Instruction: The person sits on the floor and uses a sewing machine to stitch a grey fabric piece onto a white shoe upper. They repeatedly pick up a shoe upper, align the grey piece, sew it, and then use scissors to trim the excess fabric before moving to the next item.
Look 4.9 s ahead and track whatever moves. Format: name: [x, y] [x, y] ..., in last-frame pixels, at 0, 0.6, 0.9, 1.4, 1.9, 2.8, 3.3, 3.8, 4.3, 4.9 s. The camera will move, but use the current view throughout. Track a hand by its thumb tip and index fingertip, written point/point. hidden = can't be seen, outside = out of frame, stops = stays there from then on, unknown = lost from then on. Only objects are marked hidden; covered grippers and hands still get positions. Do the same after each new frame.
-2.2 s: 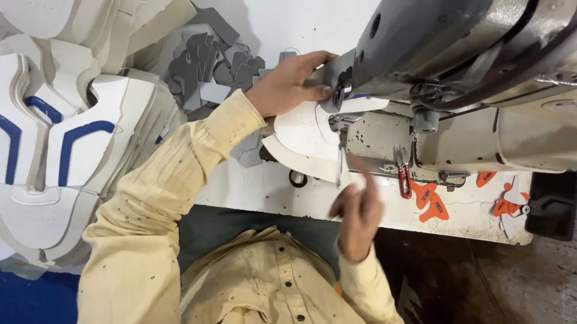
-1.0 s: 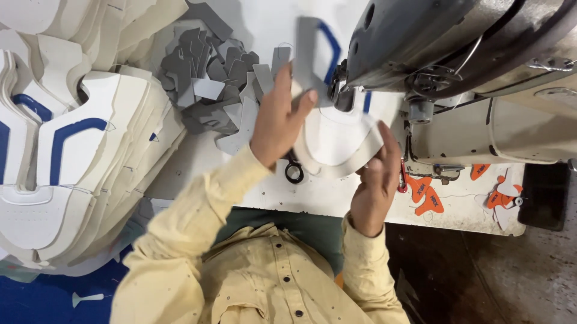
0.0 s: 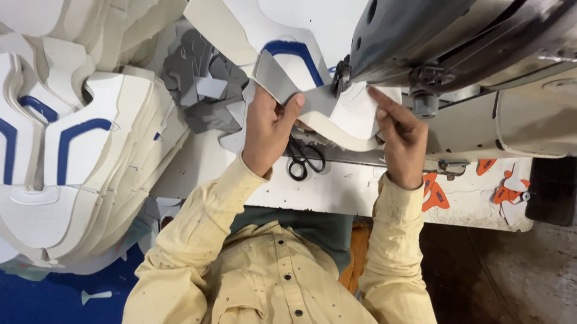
white shoe upper with blue stripes and grey piece: [311, 90] [295, 67] [274, 67] [308, 70] [305, 81] [298, 108] stops
white shoe upper with blue stripes: [52, 171] [52, 171] [52, 171] [81, 141] [267, 168] [319, 161] [317, 158] [307, 165] stops
grey fabric piece: hidden hidden hidden hidden hidden hidden [241, 133] [277, 182] [282, 178] [282, 179]
left hand: [299, 97]/[292, 76] [300, 85]/[307, 81] [271, 99]/[279, 97] [52, 168]/outside [226, 223]/[219, 190] [229, 130]/[224, 129] [243, 140]/[237, 137] [271, 194]/[269, 191] [280, 191]/[280, 186] [281, 193]/[279, 191]
right hand: [379, 112]/[377, 94] [391, 82]/[394, 75] [393, 64]/[389, 50] [384, 84]/[374, 77] [326, 218]/[310, 196] [318, 183]/[327, 161] [319, 181]/[326, 155] [318, 182]/[322, 151] [313, 191]/[317, 155] [308, 200]/[316, 159]

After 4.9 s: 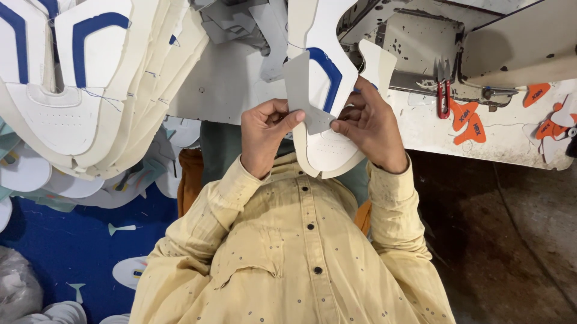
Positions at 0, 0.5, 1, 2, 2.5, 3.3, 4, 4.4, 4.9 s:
white shoe upper with blue stripes: [329, 95] [338, 93] [339, 98] [326, 62] [332, 56] [384, 54] [397, 32] stops
grey fabric piece: [302, 99] [313, 112] [317, 119] [301, 47] [314, 34] [360, 26] [376, 0] stops
black scissors: [310, 77] [310, 77] [310, 77] [310, 77] [310, 77] [310, 77] [310, 77] [302, 78] [299, 83]
left hand: [301, 116]/[297, 114] [303, 103]/[300, 104] [313, 94]/[313, 79] [353, 10]/[354, 18] outside [355, 21]/outside outside outside outside
right hand: [331, 126]/[343, 77] [336, 135]/[349, 88] [339, 143]/[350, 102] [302, 87]/[321, 66] [324, 72]/[345, 43] [386, 69]/[391, 28] [339, 131]/[330, 118] [324, 104]/[329, 80] [320, 110]/[328, 92]

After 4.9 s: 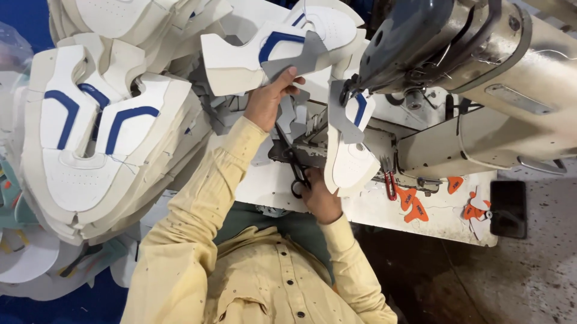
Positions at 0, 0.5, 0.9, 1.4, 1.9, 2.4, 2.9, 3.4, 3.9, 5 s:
white shoe upper with blue stripes and grey piece: [287, 52] [287, 43] [255, 14] hidden hidden hidden hidden hidden hidden hidden
white shoe upper with blue stripes: [352, 137] [352, 137] [352, 137] [346, 141] [347, 143] [349, 143] [335, 144] [316, 132] [316, 130] [340, 131]
grey fabric piece: [339, 117] [339, 117] [339, 117] [328, 125] [330, 123] [335, 128] [336, 122] [330, 110] [332, 96] [331, 87]
black scissors: [294, 164] [320, 128] [300, 138] [310, 136] stops
left hand: [293, 71]/[298, 69] [291, 67]/[292, 76] [287, 35]/[294, 40] [345, 136]/[314, 96] [344, 128]/[323, 92] [337, 131]/[329, 112] [336, 111]/[337, 99] [330, 111]/[338, 91] [332, 104]/[339, 88] [330, 97]/[330, 80]
right hand: [302, 187]/[308, 173] [346, 148]/[303, 153] [305, 153]/[294, 163] [346, 200]/[339, 196] [350, 146]/[353, 147] [352, 148]/[357, 153] [345, 141]/[347, 149] [333, 129]/[329, 138] [351, 153]/[349, 146] [359, 169]/[371, 151]

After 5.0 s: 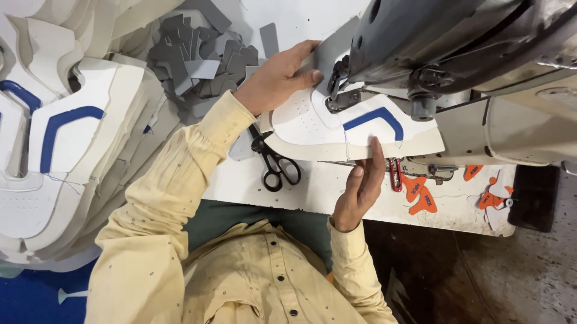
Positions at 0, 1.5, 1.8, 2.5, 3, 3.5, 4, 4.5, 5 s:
white shoe upper with blue stripes: [338, 117] [338, 102] [319, 87] [308, 60] [299, 90] [318, 109] stops
white shoe upper with blue stripes: [41, 157] [41, 157] [41, 157] [41, 157] [41, 157] [54, 170] [324, 196] [314, 184] [314, 182]
grey fabric piece: [326, 59] [301, 69] [295, 87] [295, 77] [295, 94] [308, 110] stops
grey fabric piece: hidden hidden hidden hidden hidden hidden [248, 140] [248, 140] [228, 161]
left hand: [324, 75]/[325, 49] [314, 85]/[312, 85] [315, 100]/[306, 115] [317, 87]/[319, 93] [219, 163]/[201, 131] [42, 176]/outside [298, 213]/[296, 194] [262, 161]/[255, 153] [216, 170]/[211, 167]
right hand: [361, 167]/[377, 142] [367, 123]/[378, 98] [376, 111]/[379, 98] [396, 77]/[398, 61] [389, 69]/[362, 61] [336, 184]/[326, 181] [360, 217]/[389, 202] [305, 200]/[328, 174] [300, 204]/[318, 193]

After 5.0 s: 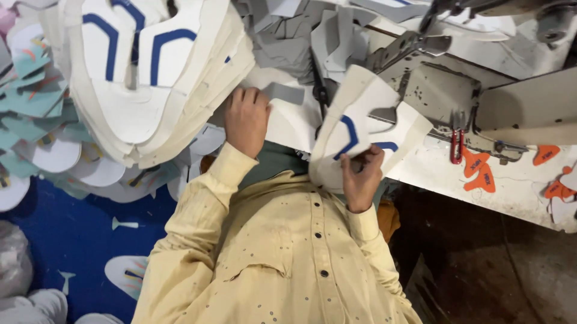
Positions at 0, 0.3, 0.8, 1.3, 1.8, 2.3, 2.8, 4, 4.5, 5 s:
white shoe upper with blue stripes: [361, 137] [382, 134] [382, 134] [366, 132] [361, 133] [360, 135] [364, 126] [378, 138] [354, 90] [371, 91]
grey fabric piece: [281, 93] [289, 92] [293, 152] [326, 129] [338, 131] [335, 133] [340, 157] [340, 148] [331, 76] [361, 76]
left hand: [267, 104]/[263, 99] [274, 92]/[276, 76] [286, 131]/[282, 131] [329, 138]/[327, 135] [339, 146]/[333, 145] [338, 147]/[336, 143] [331, 156]/[325, 148] [385, 116]/[375, 112] [383, 61]/[380, 67] [402, 45]/[390, 42]
right hand: [342, 156]/[363, 147] [369, 159]/[385, 152] [368, 153]/[389, 143] [371, 148]/[387, 124] [367, 148]/[378, 119] [353, 162]/[377, 117] [354, 165]/[378, 124] [343, 170]/[376, 148] [327, 112]/[357, 88] [362, 110]/[391, 81]

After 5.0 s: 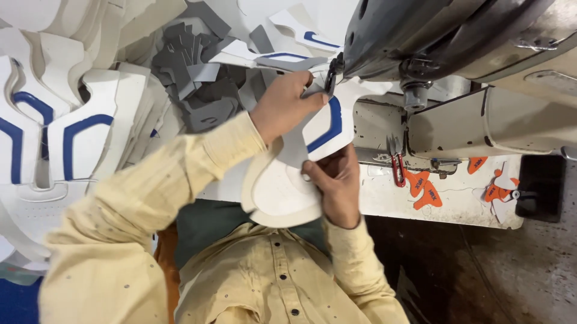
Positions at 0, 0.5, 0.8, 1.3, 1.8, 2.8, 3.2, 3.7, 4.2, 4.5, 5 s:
white shoe upper with blue stripes: [287, 54] [287, 54] [287, 54] [287, 54] [287, 54] [238, 9] [229, 8] hidden hidden hidden hidden
white shoe upper with blue stripes: [307, 148] [347, 149] [350, 147] [357, 135] [355, 142] [351, 152] [351, 152] [351, 152] [375, 148] [359, 140] [354, 138]
grey fabric piece: [287, 64] [287, 64] [287, 64] [287, 64] [287, 64] [255, 30] [249, 29] hidden hidden hidden hidden
grey fabric piece: [294, 140] [327, 136] [326, 123] [332, 117] [334, 119] [320, 123] [320, 123] [320, 123] [327, 120] [331, 113] [330, 113]
black scissors: [263, 145] [263, 145] [263, 145] [263, 145] [263, 145] [287, 132] [284, 133] [259, 190] [285, 167] stops
left hand: [327, 100]/[318, 97] [330, 115]/[317, 103] [323, 128]/[317, 107] [329, 104]/[322, 86] [329, 97]/[321, 75] [260, 34]/[271, 37] [254, 33]/[266, 41] [275, 13]/outside [338, 124]/[305, 80] [337, 121]/[309, 78] [330, 115]/[315, 88]
right hand: [305, 162]/[324, 132] [347, 160]/[350, 122] [348, 158]/[350, 122] [355, 139]/[357, 109] [302, 222]/[296, 211] [324, 145]/[271, 136] [321, 140]/[277, 132] [257, 183]/[262, 168] [400, 159]/[425, 120] [400, 137]/[409, 120] [345, 140]/[353, 132]

